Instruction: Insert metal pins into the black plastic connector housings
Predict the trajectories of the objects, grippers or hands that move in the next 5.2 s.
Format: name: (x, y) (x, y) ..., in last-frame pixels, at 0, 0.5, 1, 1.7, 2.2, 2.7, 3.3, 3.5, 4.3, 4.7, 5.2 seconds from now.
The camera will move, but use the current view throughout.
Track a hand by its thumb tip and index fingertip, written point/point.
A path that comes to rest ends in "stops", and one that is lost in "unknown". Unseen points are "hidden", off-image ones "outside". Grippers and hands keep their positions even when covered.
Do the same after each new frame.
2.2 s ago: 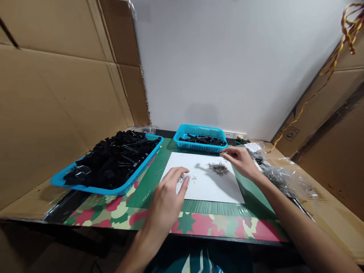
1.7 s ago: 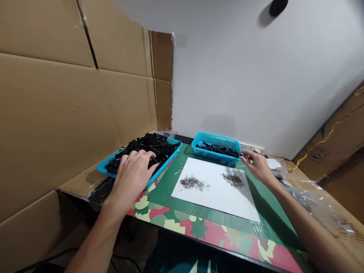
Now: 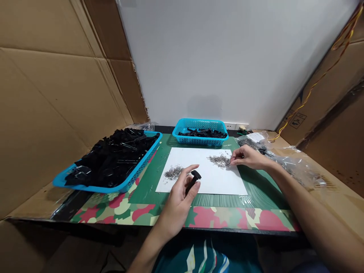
black plastic connector housing: (195, 177) (195, 182) (191, 188) (191, 177) (190, 184) (190, 176) (195, 176) (200, 178) (202, 184) stops
thin metal pin: hidden hidden hidden (202, 176) (201, 179) (203, 177) (210, 195) (210, 191) (210, 180) stops
left hand: (200, 180)/(198, 166) (202, 183)/(207, 180) (202, 183)/(205, 187) (193, 177)/(198, 171) (197, 180)/(198, 174) (193, 177)/(195, 187) (193, 178)/(200, 179) (194, 178)/(198, 174) (202, 185)/(207, 181) stops
right hand: (229, 164)/(233, 165) (208, 182)/(213, 184) (202, 183)/(201, 182) (205, 175)/(206, 178) (203, 179)/(205, 182) (204, 177)/(206, 179) (207, 185)/(204, 192) (209, 175)/(207, 179) (209, 181)/(211, 182) stops

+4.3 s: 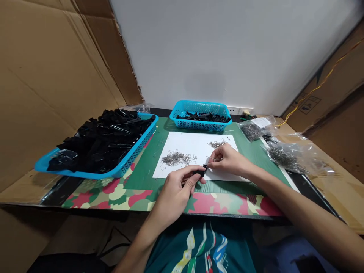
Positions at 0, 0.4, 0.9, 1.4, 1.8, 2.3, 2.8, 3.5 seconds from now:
thin metal pin: (209, 167) (210, 167) (209, 166) (210, 166) (209, 164) (207, 160) stops
right hand: (208, 167)/(210, 168) (208, 164)/(210, 167) (208, 165)/(210, 167) (210, 164)/(212, 166) (210, 164)/(210, 166) (206, 162)/(211, 168) (209, 154)/(211, 163) (207, 146)/(214, 147)

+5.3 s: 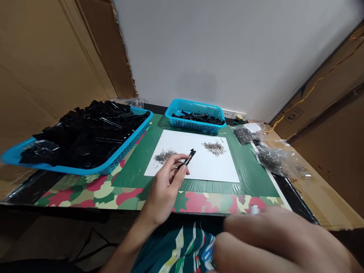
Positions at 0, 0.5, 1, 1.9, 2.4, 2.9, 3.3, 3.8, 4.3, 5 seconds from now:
black plastic connector housing: (188, 159) (192, 159) (190, 160) (192, 157) (188, 156) (189, 157) (164, 149) (168, 151) (169, 151) (180, 156)
left hand: (187, 166)/(188, 157) (189, 166)/(191, 158) (192, 169)/(196, 172) (193, 169)/(197, 171) (197, 171)/(198, 170) (196, 169)/(197, 175) (171, 160)/(174, 163) (173, 163)/(177, 164) (174, 165)/(178, 165) (186, 166)/(187, 173)

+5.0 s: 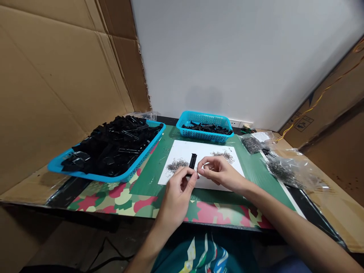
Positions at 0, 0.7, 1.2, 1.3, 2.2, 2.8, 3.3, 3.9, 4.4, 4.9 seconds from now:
black plastic connector housing: (192, 164) (192, 162) (197, 165) (198, 165) (201, 168) (202, 172) (202, 176) (203, 177) (201, 181) (200, 183)
left hand: (198, 173)/(199, 180) (194, 174)/(188, 155) (196, 177)/(194, 160) (197, 178)/(196, 160) (197, 176)/(201, 165) (197, 175)/(195, 172) (199, 182)/(198, 184) (199, 184)/(200, 184) (200, 184)/(200, 187) (201, 185)/(200, 189)
right hand: (197, 173)/(199, 175) (202, 177)/(198, 179) (203, 178)/(199, 182) (203, 179)/(200, 183) (202, 183)/(197, 180) (207, 171)/(204, 173) (215, 154)/(207, 154) (207, 156)/(208, 160) (201, 170)/(205, 175) (201, 173)/(205, 179)

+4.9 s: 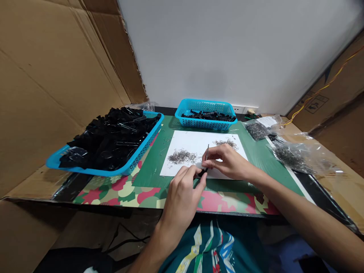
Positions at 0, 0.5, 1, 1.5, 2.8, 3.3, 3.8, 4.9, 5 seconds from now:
black plastic connector housing: (201, 173) (204, 169) (206, 159) (223, 110) hidden hidden hidden hidden hidden
thin metal pin: (207, 152) (214, 143) hidden hidden hidden hidden hidden hidden hidden
thin metal pin: hidden hidden hidden hidden (208, 154) (212, 148) (210, 142) (202, 157) (202, 159)
left hand: (202, 175)/(202, 179) (201, 174)/(202, 175) (198, 171)/(202, 166) (198, 172)/(203, 170) unknown
right hand: (201, 163)/(206, 169) (207, 151)/(209, 158) (213, 152)/(214, 155) (222, 106)/(220, 108) (215, 154)/(213, 154) (214, 152)/(213, 152) (213, 146)/(215, 148) (208, 164)/(212, 153) (207, 165)/(211, 153)

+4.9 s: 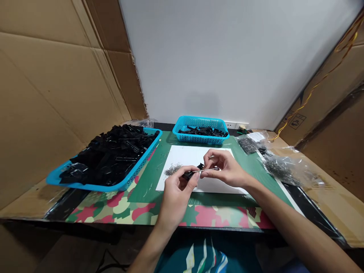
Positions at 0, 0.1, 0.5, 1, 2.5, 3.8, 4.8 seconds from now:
black plastic connector housing: (194, 171) (193, 173) (192, 172) (192, 172) (199, 185) stops
thin metal pin: (197, 171) (197, 173) (199, 174) (198, 173) (205, 178) (204, 175) (202, 173)
left hand: (199, 173)/(198, 171) (201, 174)/(199, 174) (199, 174)/(198, 177) (197, 172)/(197, 176) (203, 189)/(207, 181) (202, 190)/(204, 181) (200, 186)/(202, 177)
right hand: (202, 178)/(206, 167) (201, 179)/(206, 168) (201, 178)/(204, 170) (199, 178)/(205, 172) (209, 180)/(211, 183) (199, 169)/(208, 167) (199, 166)/(207, 167)

